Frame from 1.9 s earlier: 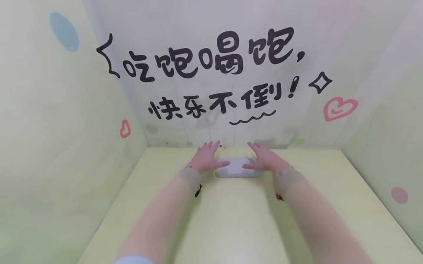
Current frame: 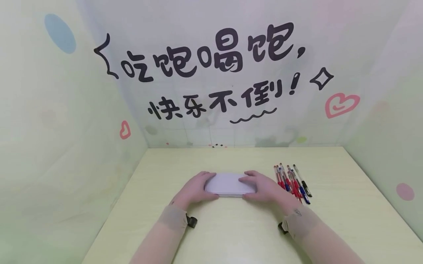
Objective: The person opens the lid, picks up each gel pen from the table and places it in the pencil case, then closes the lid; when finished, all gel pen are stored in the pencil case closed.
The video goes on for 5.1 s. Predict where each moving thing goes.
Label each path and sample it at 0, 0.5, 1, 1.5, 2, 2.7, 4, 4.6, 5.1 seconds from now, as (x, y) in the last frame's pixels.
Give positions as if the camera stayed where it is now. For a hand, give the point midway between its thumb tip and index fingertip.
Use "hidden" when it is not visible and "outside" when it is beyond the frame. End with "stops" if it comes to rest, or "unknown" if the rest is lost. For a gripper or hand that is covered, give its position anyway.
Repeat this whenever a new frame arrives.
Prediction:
right hand: (242, 189) (243, 193) (242, 192) (243, 190) (250, 175) (251, 164) (284, 163) (306, 178) (308, 186)

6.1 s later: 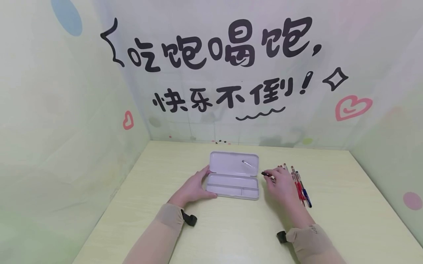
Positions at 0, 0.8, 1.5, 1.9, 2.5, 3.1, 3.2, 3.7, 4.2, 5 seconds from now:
black gel pen: (259, 171) (237, 184) stops
blue gel pen: (304, 190) (304, 190) (304, 190) (304, 190) (304, 188) (303, 185) (304, 185) (304, 182) (278, 173) (235, 176)
right hand: (266, 176) (246, 184) (252, 179) (271, 171) (309, 178) (312, 189) (312, 190) (312, 187) (282, 177) (241, 179)

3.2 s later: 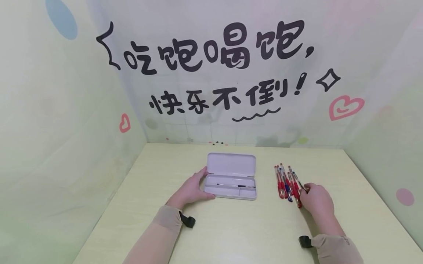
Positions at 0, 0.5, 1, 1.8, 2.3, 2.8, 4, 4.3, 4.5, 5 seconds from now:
blue gel pen: (300, 184) (300, 181) (274, 173) (232, 177) (226, 181) stops
right hand: (308, 189) (308, 186) (278, 176) (239, 179) (231, 183) (231, 184) (285, 171) (300, 176) (302, 179) (300, 185)

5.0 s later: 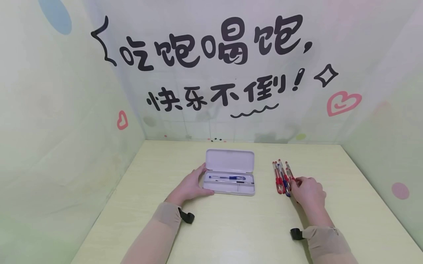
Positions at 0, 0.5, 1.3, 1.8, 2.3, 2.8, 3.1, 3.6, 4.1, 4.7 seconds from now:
red gel pen: (293, 177) (293, 177) (270, 162) (239, 168) (229, 173) stops
red gel pen: (293, 187) (293, 187) (293, 187) (293, 187) (293, 187) (293, 187) (293, 187) hidden hidden (289, 179)
right hand: (298, 181) (299, 183) (275, 167) (245, 171) (235, 176) (231, 177) (235, 170) (267, 162) (292, 165) (295, 177)

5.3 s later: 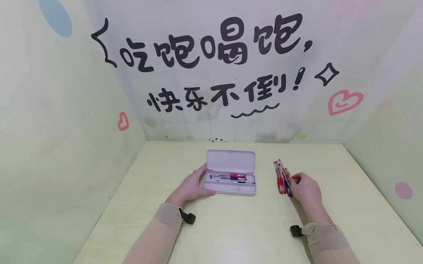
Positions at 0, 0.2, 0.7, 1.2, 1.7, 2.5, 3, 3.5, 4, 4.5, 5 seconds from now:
red gel pen: (291, 180) (291, 179) (270, 172) (240, 172) (226, 177) stops
red gel pen: (287, 174) (287, 174) (287, 174) (287, 174) (287, 174) (287, 174) (287, 174) (287, 174) (285, 173) (286, 172) (268, 165)
right hand: (294, 181) (294, 179) (268, 172) (239, 174) (224, 180) (237, 167) (270, 166) (289, 171) (292, 178) (293, 178) (275, 169)

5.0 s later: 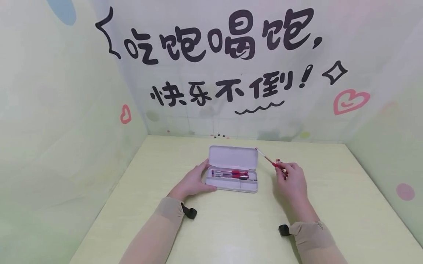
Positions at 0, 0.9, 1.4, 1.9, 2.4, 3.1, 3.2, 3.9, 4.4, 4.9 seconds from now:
red gel pen: (272, 163) (234, 171) stops
blue gel pen: (288, 178) (288, 178) (288, 178) (288, 178) (288, 178) (288, 178) (286, 174) (290, 178) (286, 173) (262, 169)
right hand: (278, 168) (244, 173) (234, 175) (238, 171) (269, 165) (290, 176) (290, 177) (291, 181) (288, 175) (264, 172)

